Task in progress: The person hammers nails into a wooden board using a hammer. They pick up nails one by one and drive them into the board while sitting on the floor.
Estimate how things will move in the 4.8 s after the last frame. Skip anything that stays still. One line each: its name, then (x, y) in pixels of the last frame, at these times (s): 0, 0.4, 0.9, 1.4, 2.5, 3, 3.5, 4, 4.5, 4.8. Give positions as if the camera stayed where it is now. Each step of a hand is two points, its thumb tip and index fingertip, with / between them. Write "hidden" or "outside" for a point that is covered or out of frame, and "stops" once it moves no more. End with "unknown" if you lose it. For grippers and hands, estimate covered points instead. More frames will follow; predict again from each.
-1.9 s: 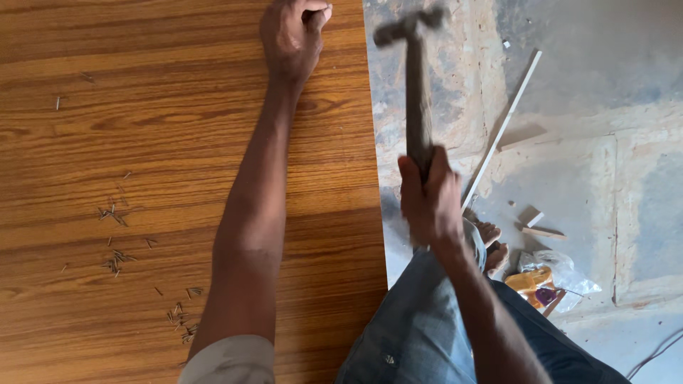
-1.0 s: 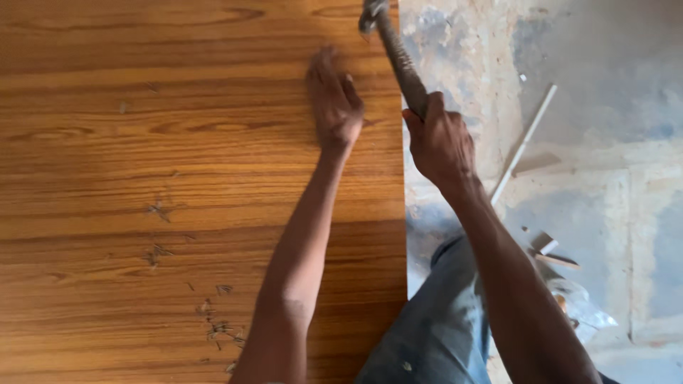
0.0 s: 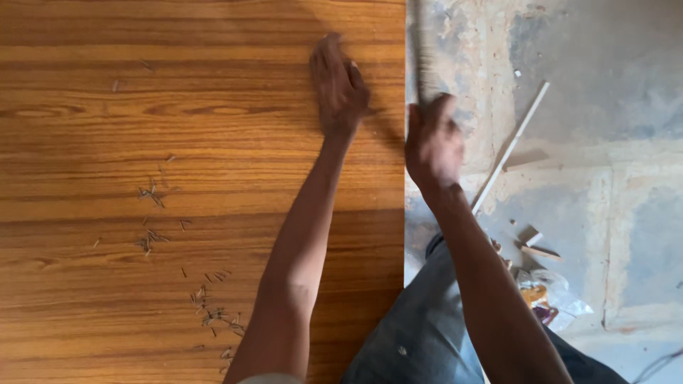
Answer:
ball-peen hammer with wooden handle: (426, 62) (415, 124) (367, 214) (375, 195) (338, 140) (337, 143) (333, 142) (294, 76) outside outside
small steel nail: hidden hidden hidden hidden hidden (127, 15) outside outside outside outside
left hand: (349, 55)/(340, 25) (367, 125)/(354, 90) (318, 313)/(298, 277) (321, 309)/(303, 272) (139, 53)/(143, 56) (132, 24)/(126, 3) outside outside outside outside
right hand: (414, 107)/(437, 101) (411, 162)/(442, 139) (368, 254)/(393, 231) (369, 216)/(387, 209) (336, 157)/(343, 172) (333, 159)/(340, 179) (327, 159)/(335, 181) (295, 115)/(312, 125) (204, 19)/(233, 16) outside

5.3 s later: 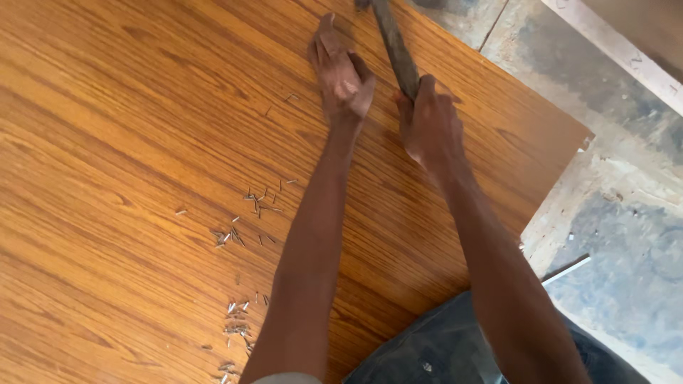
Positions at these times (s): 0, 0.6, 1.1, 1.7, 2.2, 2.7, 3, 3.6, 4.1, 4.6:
ball-peen hammer with wooden handle: (401, 62) (398, 71) (408, 77) (415, 203) (415, 204) (416, 203) (420, 198) (381, 121) (374, 117) (381, 115)
left hand: (351, 51)/(328, 7) (350, 52)/(332, 6) (349, 50)/outside (292, 90)/(280, 95) (321, 121)/(320, 123) (326, 64)/(326, 65) (322, 62)/(324, 58) (326, 66)/(319, 60) (284, 73)/(266, 42) (297, 81)/(272, 46)
right hand: (394, 96)/(419, 96) (393, 104)/(414, 103) (402, 115)/(427, 106) (408, 235)/(427, 235) (407, 235)/(425, 235) (407, 236)/(426, 236) (410, 235)/(424, 236) (377, 158)/(395, 166) (373, 151)/(391, 152) (377, 155)/(391, 160)

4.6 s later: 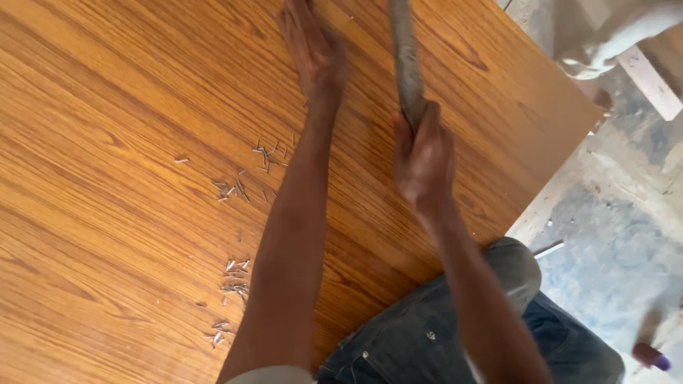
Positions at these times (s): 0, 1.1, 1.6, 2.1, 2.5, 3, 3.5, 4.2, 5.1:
ball-peen hammer with wooden handle: (408, 69) (406, 169) (399, 193) (399, 194) (400, 194) (407, 181) (364, 121) (419, 106) (385, 121)
left hand: (315, 24)/outside (258, 22)/(263, 12) (292, 41)/(290, 35) (296, 12)/(301, 11) (313, 63)/(312, 57) (312, 64)/(309, 57) (311, 62)/(295, 68) (288, 78)/(297, 64) (284, 69)/(286, 55)
right hand: (398, 112)/(411, 121) (397, 209)/(418, 207) (392, 229)/(411, 231) (391, 230)/(413, 227) (392, 231)/(408, 235) (396, 217)/(410, 223) (364, 168)/(390, 156) (390, 157)/(404, 157) (381, 168)/(403, 158)

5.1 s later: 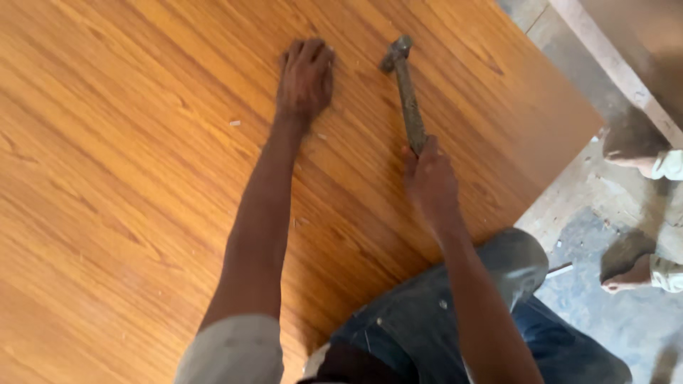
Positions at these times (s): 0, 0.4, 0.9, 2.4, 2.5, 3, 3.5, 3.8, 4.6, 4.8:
ball-peen hammer with wooden handle: (411, 112) (420, 189) (430, 193) (430, 202) (430, 202) (401, 163) (378, 140) (362, 143) (384, 145) (364, 151)
left hand: (328, 62)/(332, 50) (336, 54)/(339, 51) (323, 205)/(331, 176) (317, 94)/(318, 89) (321, 97)/(321, 92) (322, 102)/(322, 97) (317, 103)/(307, 96) (279, 89)/(280, 74) (279, 94)/(285, 78) (280, 95)/(286, 80)
right hand: (404, 153)/(424, 148) (410, 215)/(420, 218) (424, 213)/(422, 229) (428, 215)/(420, 232) (427, 217)/(421, 233) (392, 202)/(403, 208) (376, 182)/(394, 184) (373, 175)/(391, 168) (379, 187)/(394, 187) (371, 183)/(392, 176)

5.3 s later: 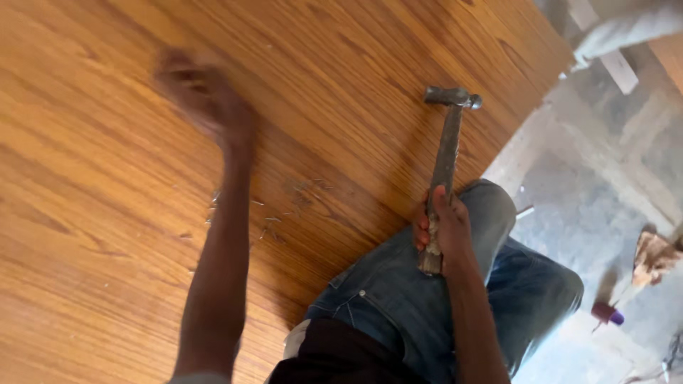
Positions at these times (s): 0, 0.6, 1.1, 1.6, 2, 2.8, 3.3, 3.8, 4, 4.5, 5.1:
ball-peen hammer with wooden handle: (444, 171) (440, 162) (420, 159) (374, 152) (307, 147) (312, 126) (327, 149) (316, 123) (344, 136) (364, 150) (371, 150)
left hand: (202, 64)/(188, 53) (350, 166)/(358, 153) (215, 104)/(223, 102) (227, 106)/(225, 102) (232, 105)/(214, 112) (176, 115)/(168, 93) (178, 117)/(170, 95) (177, 113)/(168, 90) (201, 123)/(196, 95) (251, 181)/(253, 170) (94, 181)/(94, 174)
right hand: (441, 184)/(425, 201) (439, 174)/(423, 193) (423, 172)/(410, 190) (370, 190)/(374, 199) (314, 191)/(332, 185) (313, 169)/(328, 163) (314, 176)/(331, 158) (325, 162)/(344, 155) (352, 171)/(373, 161) (369, 184)/(389, 177) (374, 182)/(395, 172)

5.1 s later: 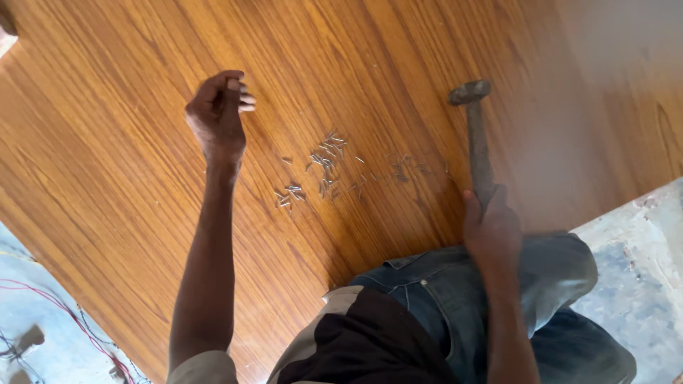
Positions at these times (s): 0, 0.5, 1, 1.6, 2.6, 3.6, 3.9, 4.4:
ball-peen hammer with wooden handle: (479, 162) (483, 161) (415, 142) (428, 155) (494, 176) (467, 181) (429, 171) (391, 142)
small steel nail: hidden hidden hidden hidden (329, 150) (338, 87) (344, 92) (342, 95)
left hand: (238, 83)/(241, 77) (334, 80)/(340, 84) (338, 87)/(339, 88) (288, 74)/(283, 49) (333, 152)/(334, 147) (331, 84)/(336, 87) (336, 86)/(340, 93) (338, 89)/(329, 89)
right hand: (469, 193)/(491, 192) (470, 193)/(489, 199) (410, 182)/(427, 177) (401, 183)/(419, 173) (468, 215)/(467, 234) (447, 215)/(452, 228) (417, 206)/(430, 211) (391, 181)/(409, 174)

